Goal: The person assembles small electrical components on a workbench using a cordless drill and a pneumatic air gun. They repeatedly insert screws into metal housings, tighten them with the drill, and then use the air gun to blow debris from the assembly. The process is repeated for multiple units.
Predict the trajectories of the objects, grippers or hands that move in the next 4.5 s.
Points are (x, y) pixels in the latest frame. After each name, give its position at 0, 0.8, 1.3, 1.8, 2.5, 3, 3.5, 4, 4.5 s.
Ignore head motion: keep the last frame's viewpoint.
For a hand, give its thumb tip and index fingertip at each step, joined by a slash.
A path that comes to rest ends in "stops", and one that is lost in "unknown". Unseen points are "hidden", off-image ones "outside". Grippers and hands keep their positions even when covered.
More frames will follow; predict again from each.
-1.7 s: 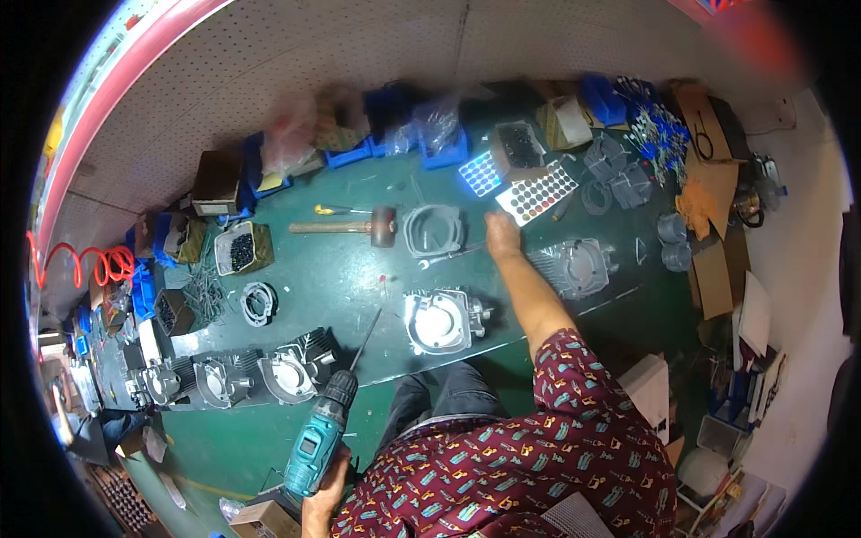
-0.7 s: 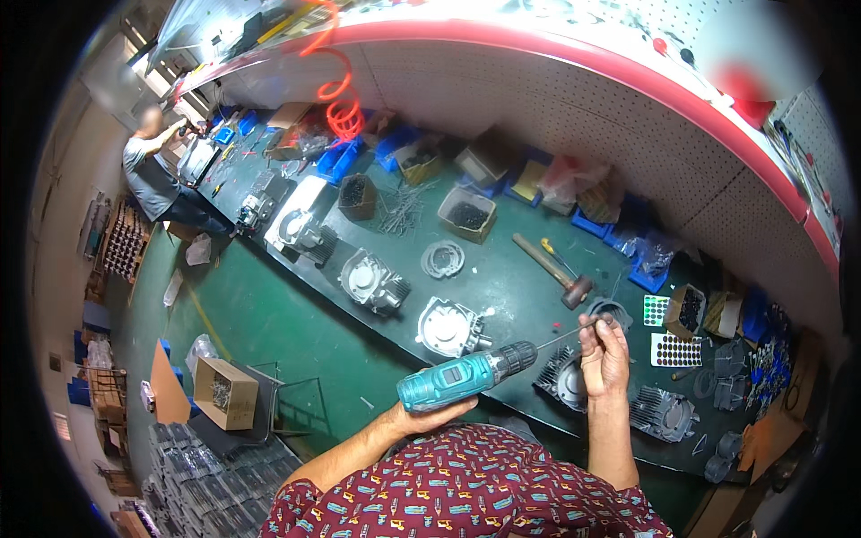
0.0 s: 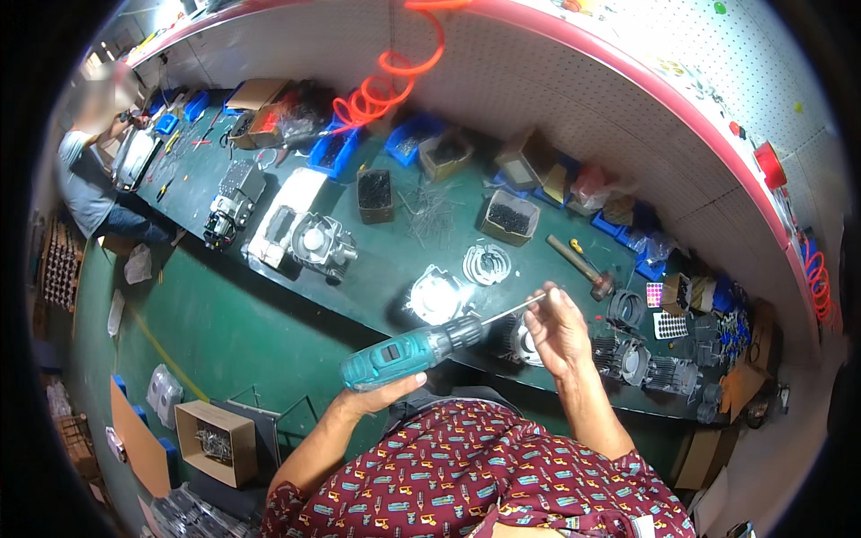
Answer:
teal cordless drill: (401, 355) (325, 342) (240, 298) (209, 296) (232, 245) (320, 296) (350, 311) (354, 324) (399, 347)
small black screw: hidden hidden hidden hidden (373, 195) (499, 329) (524, 358) (519, 387) (549, 403)
left hand: (422, 380)/(421, 359) (352, 356)/(347, 338) (257, 306)/(263, 300) (218, 310)/(226, 302) (238, 264)/(249, 257) (327, 327)/(336, 311) (352, 351)/(366, 331) (349, 361)/(367, 342) (392, 383)/(404, 363)
right hand: (556, 293)/(547, 288) (431, 240)/(426, 240) (346, 179)/(343, 176) (346, 172)/(347, 174) (382, 194)/(382, 195) (506, 331)/(507, 324) (526, 365)/(527, 355) (525, 396)/(527, 387) (554, 408)/(550, 403)

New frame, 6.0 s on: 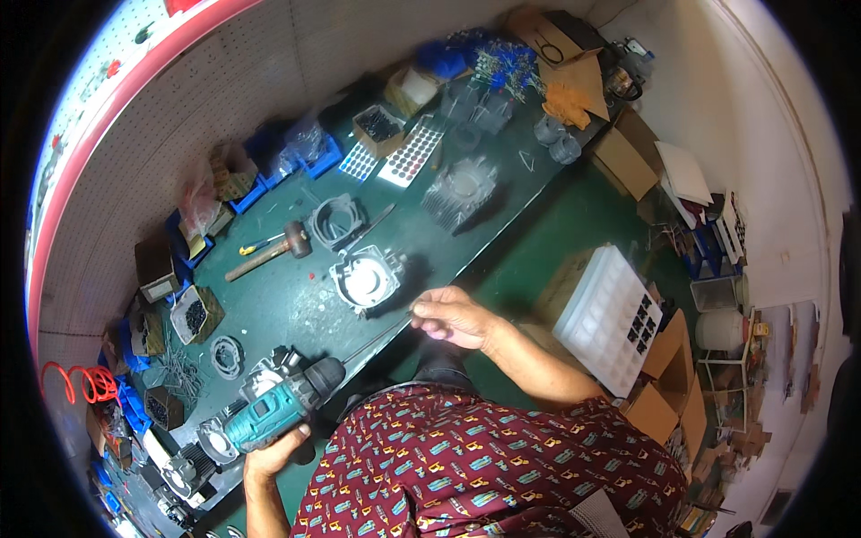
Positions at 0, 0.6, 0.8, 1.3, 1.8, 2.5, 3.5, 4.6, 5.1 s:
teal cordless drill: (278, 409) (336, 370) (339, 371) (321, 376) (309, 387) (313, 394) stops
small black screw: (413, 312) (449, 242) (444, 242) (425, 244) (394, 255) (420, 251) (424, 255) (436, 267) (441, 270)
left hand: (306, 434)/(298, 410) (376, 386)/(364, 374) (377, 387)/(366, 377) (357, 391)/(350, 379) (345, 400)/(335, 385) (349, 410)/(338, 392) (352, 412)/(340, 395) (349, 419)/(337, 397) (349, 419)/(341, 405)
right hand: (419, 306)/(416, 310) (456, 240)/(452, 246) (451, 238)/(447, 245) (433, 240)/(428, 247) (428, 250)/(409, 249) (431, 243)/(423, 248) (434, 257)/(429, 249) (443, 271)/(438, 263) (446, 269)/(440, 267)

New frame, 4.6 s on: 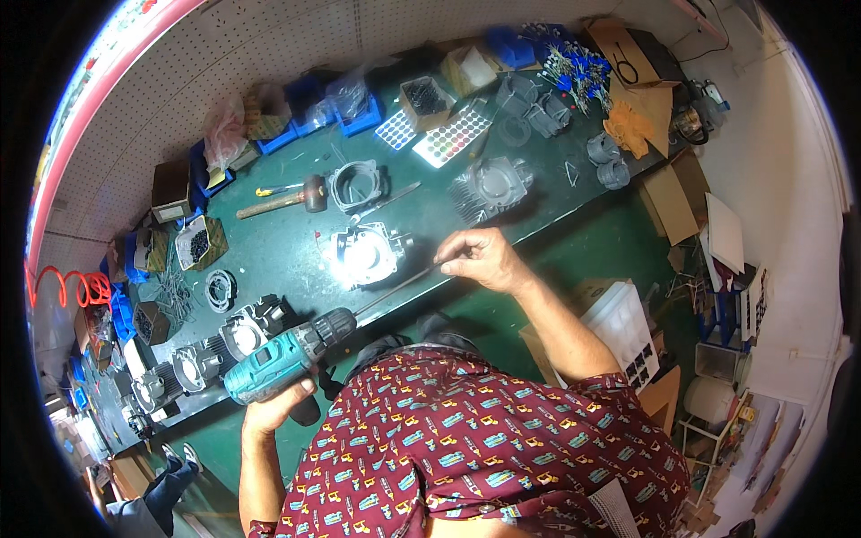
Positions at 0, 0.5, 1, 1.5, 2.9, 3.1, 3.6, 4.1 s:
right hand: (445, 269)/(442, 259) (449, 268)/(444, 263) (449, 270)/(444, 265) (452, 272)/(447, 268) (443, 248)/(447, 270) (443, 249)/(448, 270) (445, 262)/(449, 271) (445, 266)/(446, 269)

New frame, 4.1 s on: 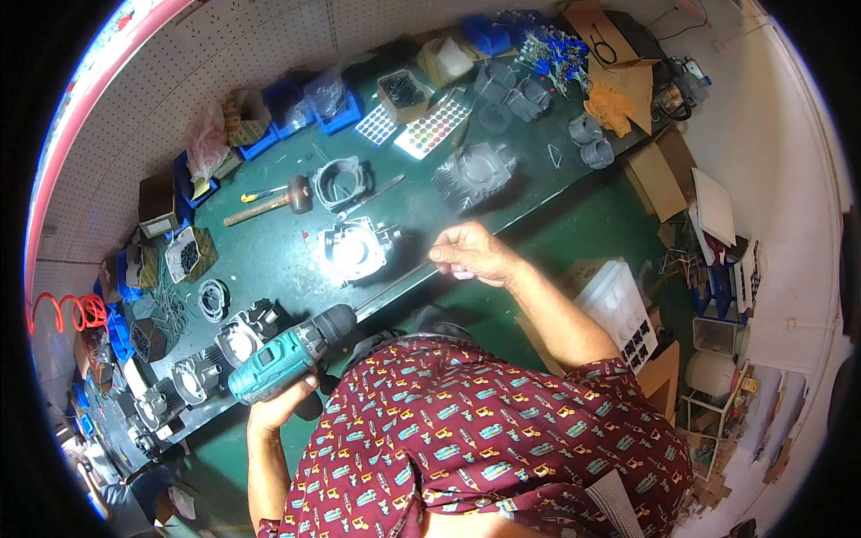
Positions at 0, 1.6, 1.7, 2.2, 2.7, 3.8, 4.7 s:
teal cordless drill: (284, 358) (277, 348) (278, 347) (283, 333) (333, 253) (356, 257) (283, 334)
small black screw: (430, 257) (369, 250) (369, 250) hidden hidden hidden hidden
left hand: (313, 384)/(307, 367) (303, 367)/(298, 352) (304, 366)/(299, 351) (307, 358)/(304, 341) (326, 291)/(314, 272) (334, 300)/(325, 292) (317, 350)/(297, 322)
right hand: (434, 256)/(435, 258) (376, 248)/(365, 245) (376, 247)/(365, 245) (375, 226)/(382, 209) (367, 230)/(377, 232) (364, 235)/(372, 239) (360, 238)/(372, 238)

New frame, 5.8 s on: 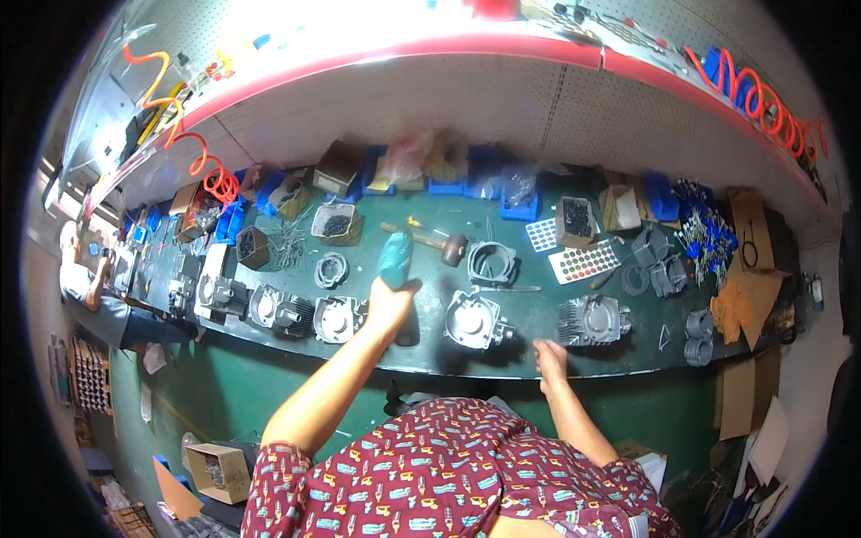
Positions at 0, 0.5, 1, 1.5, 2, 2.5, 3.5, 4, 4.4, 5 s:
teal cordless drill: (396, 258) (418, 230) (405, 236) stops
black pneumatic gun with orange coiled hose: hidden hidden hidden hidden (189, 235) (189, 235) (222, 218) (188, 219) (141, 245) (154, 256)
left hand: (419, 286)/(408, 271) (435, 247)/(413, 241) (449, 222)/(445, 214) (328, 294)/(341, 282) (269, 373)/(271, 369) (209, 320)/(210, 317) (230, 228)/(232, 215) (200, 226)/(200, 220) (155, 239)/(157, 234) (176, 249)/(175, 247)
right hand: (536, 342)/(532, 347) (568, 418)/(572, 405) (551, 333)/(549, 333) (300, 340)/(295, 314) (305, 313)/(304, 312) (269, 307)/(271, 306) (243, 352)/(249, 354) (236, 321)/(244, 318) (228, 306)/(241, 280) (232, 305)/(246, 280)

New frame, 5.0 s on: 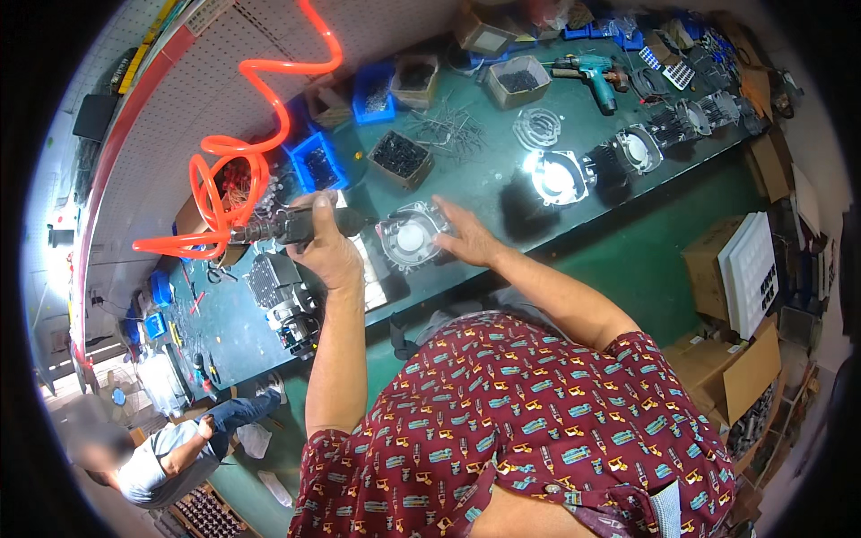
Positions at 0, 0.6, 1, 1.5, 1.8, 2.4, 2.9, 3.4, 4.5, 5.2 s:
black pneumatic gun with orange coiled hose: (304, 226) (297, 235) (317, 211) (342, 195) (340, 203) (316, 295) (361, 296) (368, 278) (321, 271) (314, 263)
left hand: (323, 199)/(317, 198) (320, 204)/(316, 203) (360, 193)/(344, 178) (384, 186)/(374, 181) (382, 192)/(371, 181) (352, 269)/(337, 261) (405, 275)/(389, 257) (400, 259)/(386, 254) (361, 247)/(341, 234) (350, 236)/(333, 226)
right hand: (438, 241)/(438, 196) (439, 242)/(439, 197) (440, 241)/(438, 197) (436, 240)/(436, 197) (438, 241)/(437, 197) (439, 240)/(440, 198) (437, 239)/(438, 199) (431, 237)/(435, 199) (436, 236)/(438, 196) (431, 266)/(440, 197)

